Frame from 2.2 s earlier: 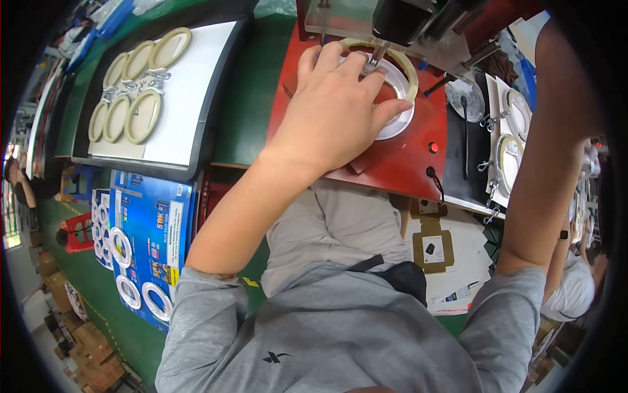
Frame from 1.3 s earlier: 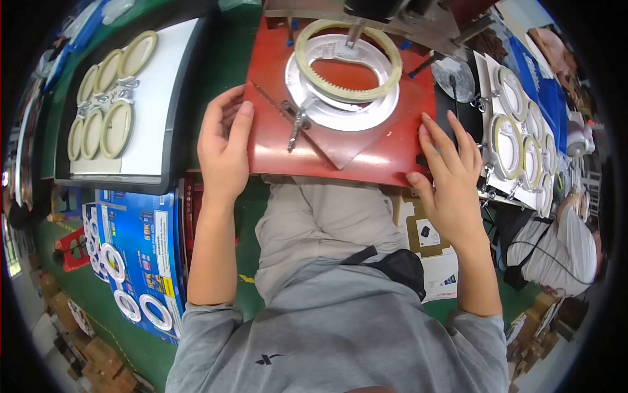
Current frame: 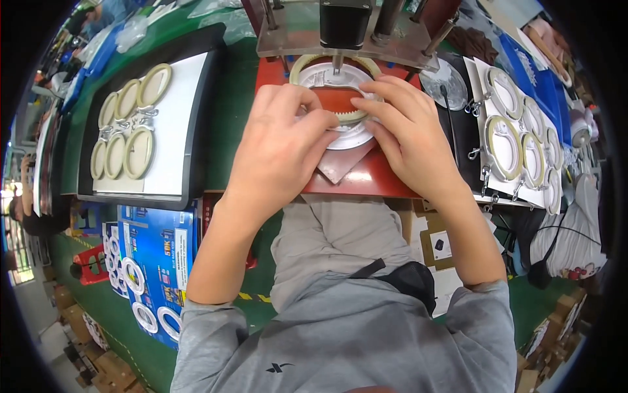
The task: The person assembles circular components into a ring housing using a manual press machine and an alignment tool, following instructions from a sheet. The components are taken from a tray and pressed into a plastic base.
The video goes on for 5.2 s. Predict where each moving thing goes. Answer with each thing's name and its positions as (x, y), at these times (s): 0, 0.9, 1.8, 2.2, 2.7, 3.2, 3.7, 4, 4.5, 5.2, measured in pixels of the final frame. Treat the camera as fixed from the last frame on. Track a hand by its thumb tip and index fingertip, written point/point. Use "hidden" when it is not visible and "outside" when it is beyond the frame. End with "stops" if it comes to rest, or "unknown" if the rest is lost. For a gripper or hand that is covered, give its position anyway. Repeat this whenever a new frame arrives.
beige toothed ring with strap and clasp: (336, 86) (335, 86) (345, 96) (341, 99) (341, 102) (342, 106) (340, 104) (333, 101) (319, 97) (414, 159)
white plastic ring base: (336, 104) (336, 104) (336, 104) (336, 104) (336, 104) (336, 104) (336, 104) (334, 104) (324, 100) (424, 164)
left hand: (328, 134)/(326, 124) (303, 139)/(305, 130) (302, 154)/(308, 135) (294, 144)/(294, 125) (303, 107)/(299, 89) (300, 103)/(307, 84) (305, 103)/(305, 85) (301, 94)/(288, 78) (293, 90)/(283, 91) (395, 198)/(383, 167)
right hand: (377, 121)/(369, 101) (358, 122)/(348, 109) (352, 142)/(345, 127) (344, 142)/(338, 126) (340, 146)/(335, 129) (346, 107)/(365, 65) (337, 104)/(364, 68) unknown

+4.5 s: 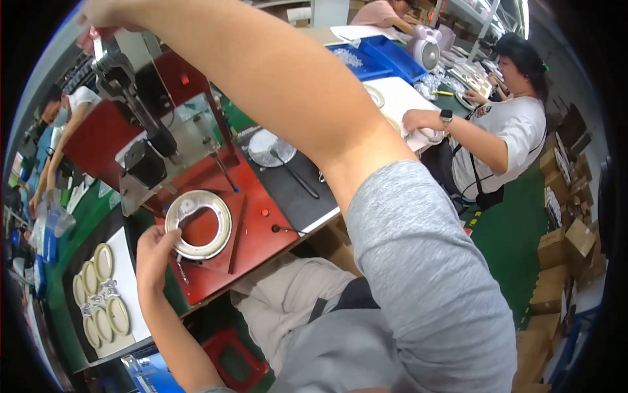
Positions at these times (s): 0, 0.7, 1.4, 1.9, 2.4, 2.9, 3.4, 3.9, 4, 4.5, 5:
beige toothed ring with strap and clasp: (198, 224) (258, 223) (402, 96) hidden hidden hidden hidden hidden hidden hidden hidden
white plastic ring base: (198, 226) (258, 225) (402, 98) hidden hidden hidden hidden hidden hidden hidden hidden
white plastic ring base: outside outside outside outside outside outside (183, 276) (191, 233) (196, 229) (201, 226) (201, 226)
beige toothed ring with strap and clasp: (103, 262) (103, 262) (103, 262) (103, 262) (103, 262) (103, 262) (103, 262) (103, 262) (103, 262) (107, 262) (107, 243)
press lever with red handle: (98, 37) (107, 50) (107, 50) hidden hidden hidden hidden hidden hidden hidden hidden
left hand: (177, 232)/(175, 236) (250, 259)/(242, 245) (344, 282)/(340, 273) (310, 299)/(307, 299) (161, 382)/(155, 384) outside (198, 300)/(186, 283) (203, 268)/(195, 252) (175, 267)/(167, 255) (104, 274)/(105, 284) (99, 255)/(98, 260)
right hand: (88, 31)/(90, 35) (303, 219)/(287, 208) (411, 97)/(408, 106) (357, 198)/(356, 204) (272, 324)/(277, 328) (264, 328)/(270, 327) (267, 327)/(269, 325) (230, 258)/(213, 246) (233, 262)/(207, 236) (278, 332)/(267, 328) (269, 317)/(262, 312)

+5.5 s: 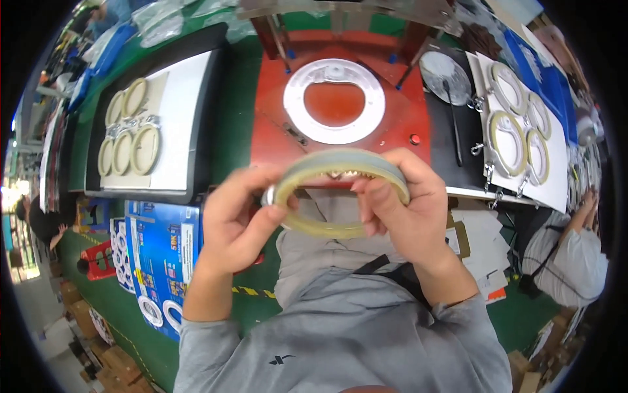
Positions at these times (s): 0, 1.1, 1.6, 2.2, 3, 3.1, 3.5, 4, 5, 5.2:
beige toothed ring with strap and clasp: (341, 194) (357, 190) (353, 189) (349, 219) (396, 215) (394, 219) (384, 231) (366, 214) (369, 117) (361, 102)
black grease brush: (453, 123) (446, 111) (453, 90) (476, 108) (449, 167) (433, 168) (453, 191) (492, 160) (452, 123) (452, 123)
left hand: (283, 208)/(283, 172) (311, 199)/(314, 176) (308, 197)/(312, 175) (275, 193)/(285, 169) (314, 192)/(331, 150) (314, 194)/(329, 155) (302, 204)/(313, 175) (307, 230)/(323, 213) (307, 128)/(292, 119) (321, 106)/(301, 106)
right hand: (365, 189)/(358, 183) (447, 128)/(457, 128) (456, 97)/(460, 103) (488, 134)/(483, 127) (479, 187)/(474, 161) (470, 186)/(463, 161) (500, 220)/(493, 190) (505, 178)/(491, 165) (334, 180)/(342, 147) (336, 147)/(344, 124)

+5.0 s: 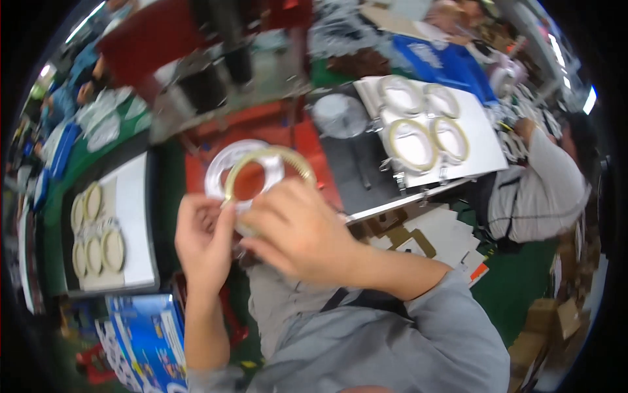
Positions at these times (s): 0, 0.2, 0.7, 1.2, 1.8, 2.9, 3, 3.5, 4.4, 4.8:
beige toothed ring with strap and clasp: (270, 185) (263, 173) (237, 161) stops
assembled ring housing with gears and grey strap: hidden hidden hidden hidden hidden (472, 44) (472, 44) (466, 43) (493, 25) (526, 73)
left hand: (230, 208)/(217, 204) (235, 187)/(221, 191) (223, 208)/(216, 204) (260, 284)/(261, 284) (275, 265)/(277, 264) (226, 281)/(228, 265) (225, 289)/(228, 282) (238, 298)/(228, 298) (239, 267)/(237, 243) (278, 280)/(284, 271)
right hand: (259, 243)/(252, 216) (255, 216)/(253, 196) (262, 200)/(256, 183) (449, 92)/(437, 93) (469, 75)/(460, 76) (464, 48)/(459, 55) (467, 49)/(462, 57) (472, 45)/(468, 46) (513, 33)/(507, 33) (535, 52)/(512, 55)

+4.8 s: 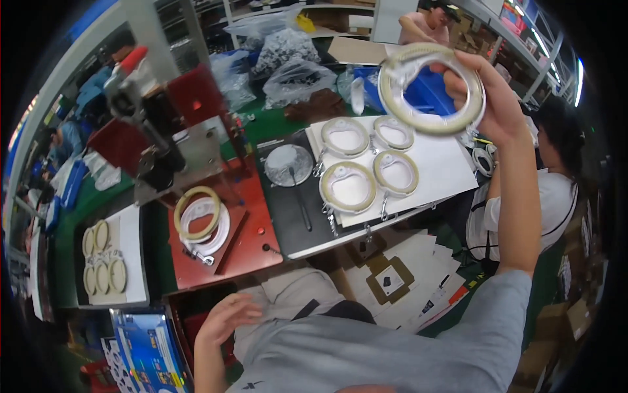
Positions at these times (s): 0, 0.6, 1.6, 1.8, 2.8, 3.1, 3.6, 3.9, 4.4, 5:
assembled ring housing with gears and grey strap: (432, 88) (196, 346) (216, 291) (219, 290) (224, 285) (229, 289) (223, 282) (223, 285) (222, 281) (223, 277)
left hand: (240, 303)/(248, 296) (279, 345)/(274, 314) (217, 294)/(212, 285) (215, 291)/(212, 283) (241, 303)/(232, 279) (241, 306)/(235, 282) (229, 299)/(227, 283) (232, 294)/(227, 280) (237, 292)/(230, 272) (248, 292)/(229, 274)
right hand: (460, 54)/(433, 69) (244, 273)/(257, 283) (268, 273)/(266, 269) (270, 274)/(269, 270) (279, 275)/(270, 273) (264, 278)/(269, 283) (272, 259)/(280, 273) (276, 256)/(282, 273) (286, 244)/(276, 271) (294, 233)/(278, 264)

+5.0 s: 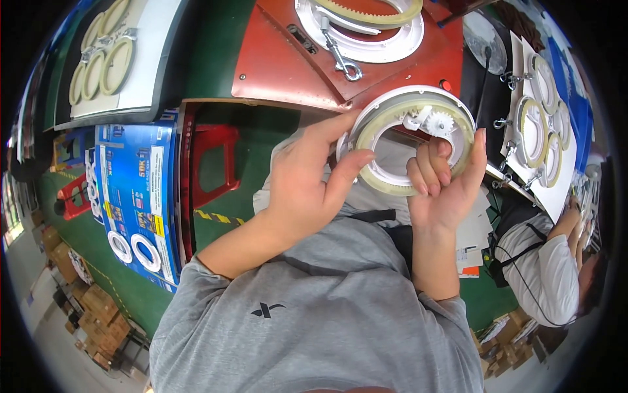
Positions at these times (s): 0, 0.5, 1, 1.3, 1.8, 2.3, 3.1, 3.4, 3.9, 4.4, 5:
assembled ring housing with gears and grey strap: (407, 140) (417, 126) (398, 117) (385, 106) (384, 102) (389, 102) (311, 41) (273, 41) (261, 48) (250, 59) (246, 52)
left hand: (368, 160)/(356, 114) (354, 147)/(348, 114) (321, 141)/(330, 125) (324, 153)/(331, 133) (326, 144)/(334, 115) (333, 138)/(337, 104) (274, 101)/(288, 84) (259, 94)/(271, 89) (240, 102)/(258, 74) (234, 108)/(263, 77) (240, 103)/(270, 69)
right hand: (486, 134)/(447, 155) (498, 129)/(456, 146) (491, 115)/(436, 126) (476, 96)/(431, 117) (470, 91)/(431, 108) (472, 95)/(429, 105) (299, 161)/(300, 123) (282, 143)/(282, 106) (291, 137)/(277, 108) (316, 133)/(288, 113) (310, 133)/(274, 90)

